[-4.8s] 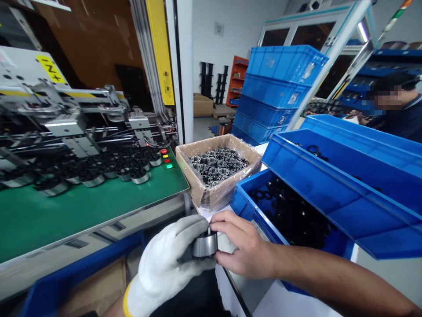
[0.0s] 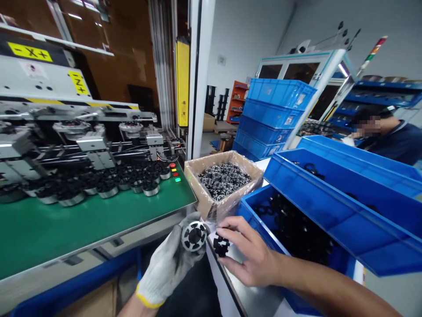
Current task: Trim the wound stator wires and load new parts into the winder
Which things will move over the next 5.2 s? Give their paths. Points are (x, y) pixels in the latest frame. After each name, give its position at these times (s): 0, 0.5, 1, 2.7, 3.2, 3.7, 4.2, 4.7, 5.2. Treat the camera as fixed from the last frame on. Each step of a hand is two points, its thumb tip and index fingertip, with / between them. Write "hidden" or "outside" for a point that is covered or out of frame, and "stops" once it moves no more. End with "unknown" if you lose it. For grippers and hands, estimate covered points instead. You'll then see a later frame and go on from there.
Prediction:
metal stator core: (194, 236) (201, 242) (207, 242) (248, 263) (254, 265) (206, 240) (201, 243) (200, 247) (202, 248)
black plastic insulator cap: hidden hidden hidden hidden hidden (295, 167) (213, 245) (213, 249) (213, 248)
left hand: (183, 224)/(191, 218) (191, 231)/(199, 215) (215, 256)/(206, 220) (251, 271)/(246, 257) (258, 283)/(251, 262) (207, 259)/(208, 225) (211, 261)/(203, 220) (209, 266)/(204, 224) (205, 262)/(204, 228)
right hand: (222, 260)/(217, 235) (221, 255)/(222, 229) (223, 251)/(220, 231) unknown

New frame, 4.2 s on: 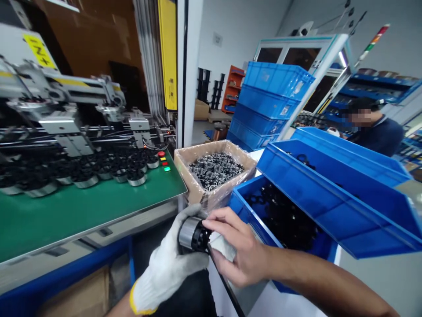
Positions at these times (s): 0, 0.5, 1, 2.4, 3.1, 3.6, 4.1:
metal stator core: (190, 234) (189, 238) (190, 241) (197, 224) (200, 243) stops
black plastic insulator cap: (202, 238) (201, 242) (201, 241) (207, 213) (204, 229) stops
left hand: (201, 252)/(193, 210) (198, 257)/(194, 215) (195, 253)/(194, 219) (203, 229)/(194, 210) (203, 248)/(206, 222) (200, 251)/(200, 224) (199, 249)/(203, 222)
right hand: (214, 250)/(204, 226) (207, 251)/(204, 229) (200, 254)/(199, 231) (219, 238)/(214, 209) (215, 248)/(210, 220) (207, 253)/(211, 215) (213, 246)/(209, 225)

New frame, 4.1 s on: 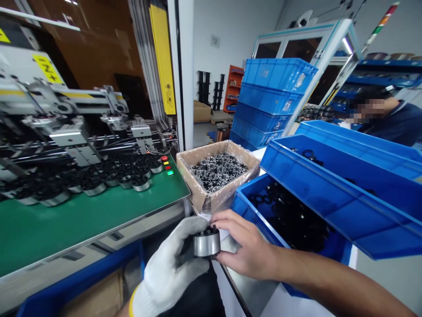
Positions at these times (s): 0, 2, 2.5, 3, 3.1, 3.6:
metal stator core: (206, 243) (107, 191) stops
metal stator core: hidden hidden hidden (185, 187) (172, 222) (193, 245)
black plastic insulator cap: hidden hidden hidden hidden (256, 192) (205, 258)
left hand: (202, 253)/(204, 225) (208, 167)/(200, 164) (212, 172)/(208, 168) (191, 194)/(187, 172) (175, 231)/(174, 202) (174, 249)/(199, 218)
right hand: (216, 249)/(209, 228) (248, 219)/(251, 225) (251, 218)/(253, 224) (253, 206)/(252, 208) (251, 193)/(249, 190) (219, 245)/(205, 242)

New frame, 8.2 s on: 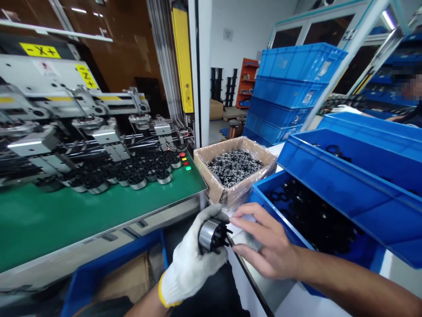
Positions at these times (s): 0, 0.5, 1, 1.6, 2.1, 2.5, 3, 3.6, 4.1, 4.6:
metal stator core: (210, 235) hidden hidden (225, 243) (223, 227) (222, 239) (221, 239) (104, 192) (110, 184) (110, 184)
black plastic insulator cap: (220, 237) hidden hidden (228, 231) (223, 215) (222, 228) (222, 228) hidden hidden hidden
right hand: (237, 248)/(230, 223) (241, 246)/(234, 228) (242, 228)/(237, 197) (234, 241)/(228, 222) (234, 234)/(231, 209) (233, 245)/(228, 226) (235, 244)/(227, 225) (238, 231)/(229, 219) (265, 214)/(266, 220) (266, 202)/(264, 217)

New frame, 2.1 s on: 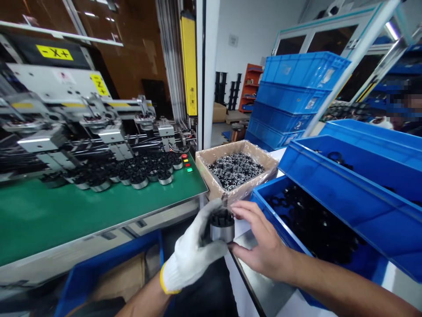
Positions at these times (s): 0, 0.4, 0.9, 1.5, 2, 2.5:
metal stator core: (222, 230) (220, 242) (219, 242) (106, 190) (113, 183) (113, 183)
black plastic insulator cap: (222, 217) (221, 231) (221, 231) hidden hidden hidden
left hand: (221, 243)/(217, 204) (219, 263)/(221, 224) (228, 262)/(225, 227) (117, 191)/(107, 189) (226, 174)/(223, 171) (237, 167)/(234, 162)
right hand: (233, 237)/(230, 213) (232, 248)/(227, 229) (234, 248)/(226, 228) (237, 234)/(228, 222) (265, 219)/(265, 225) (266, 206)/(263, 222)

